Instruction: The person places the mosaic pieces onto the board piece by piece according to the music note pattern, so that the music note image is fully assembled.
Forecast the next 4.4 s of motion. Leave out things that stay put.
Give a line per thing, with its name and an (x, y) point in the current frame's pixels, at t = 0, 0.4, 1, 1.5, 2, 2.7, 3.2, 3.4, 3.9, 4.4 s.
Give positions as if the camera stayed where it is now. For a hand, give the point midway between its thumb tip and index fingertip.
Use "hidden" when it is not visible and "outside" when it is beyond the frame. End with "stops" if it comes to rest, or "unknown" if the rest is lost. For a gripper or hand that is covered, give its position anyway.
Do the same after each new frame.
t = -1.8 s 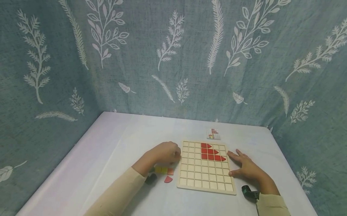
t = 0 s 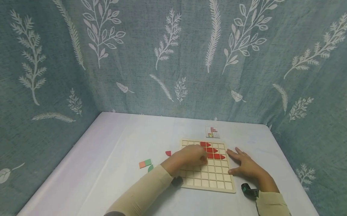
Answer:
green square tile: (148, 162) (148, 162) (148, 162) hidden hidden (148, 161) (148, 160) (150, 159) (156, 156) (166, 154)
left hand: (201, 162) (200, 162) (193, 161) (179, 159) (163, 162) (146, 161) (143, 160) (145, 159) (152, 158) (163, 156)

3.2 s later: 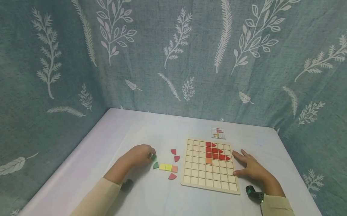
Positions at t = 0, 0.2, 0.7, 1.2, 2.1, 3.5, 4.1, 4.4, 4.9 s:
green square tile: (153, 157) (156, 156) (161, 154) (171, 152) (200, 162) (210, 167) stops
left hand: (149, 157) (151, 156) (158, 155) (168, 154) (196, 163) (207, 170) (200, 165) (188, 162) (173, 161)

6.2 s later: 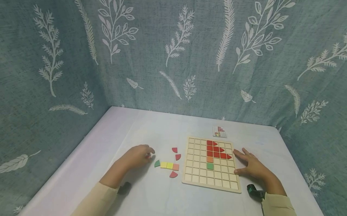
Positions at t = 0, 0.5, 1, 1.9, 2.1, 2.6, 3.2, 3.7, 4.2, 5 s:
orange square tile: hidden (149, 157) (154, 155) (186, 158) (191, 161) (207, 169) (211, 174) stops
left hand: (149, 156) (146, 158) (152, 155) (181, 161) (189, 163) (205, 172) (207, 176) (205, 176) (210, 176) (205, 173)

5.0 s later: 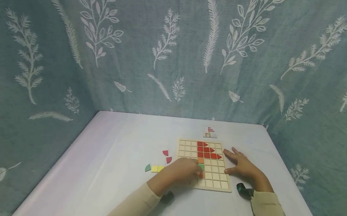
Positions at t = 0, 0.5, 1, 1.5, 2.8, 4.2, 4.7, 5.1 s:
red quarter-circle tile: (169, 160) (169, 159) (170, 158) (176, 157) hidden (201, 180) stops
left hand: (195, 175) (167, 157) (165, 160) (172, 161) (195, 183) (197, 182) (195, 180) (183, 170)

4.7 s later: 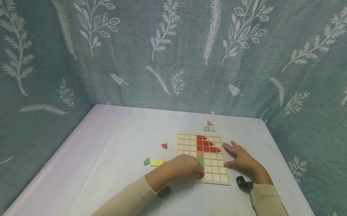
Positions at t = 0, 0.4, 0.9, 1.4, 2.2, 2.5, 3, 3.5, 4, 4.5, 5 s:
red quarter-circle tile: (165, 146) (165, 146) (165, 146) (165, 147) (165, 152) (166, 151) (169, 150) (176, 152) (184, 155) (191, 159) (195, 160)
left hand: (194, 175) (183, 165) (165, 152) (160, 148) (161, 151) (163, 153) (166, 152) (172, 154) (180, 158) (188, 160) (191, 162)

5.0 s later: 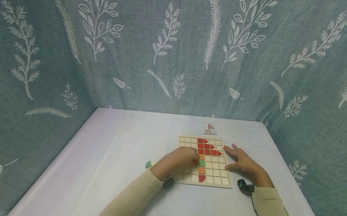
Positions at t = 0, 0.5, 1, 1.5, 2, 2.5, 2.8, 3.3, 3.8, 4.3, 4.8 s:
red quarter-circle tile: (165, 175) (165, 175) (165, 175) (165, 175) (165, 175) (166, 174) (165, 172) (163, 167) stops
left hand: (192, 164) (191, 166) (189, 164) (177, 159) (166, 165) (162, 175) (162, 173) (161, 166) (166, 166) (165, 164) (156, 160)

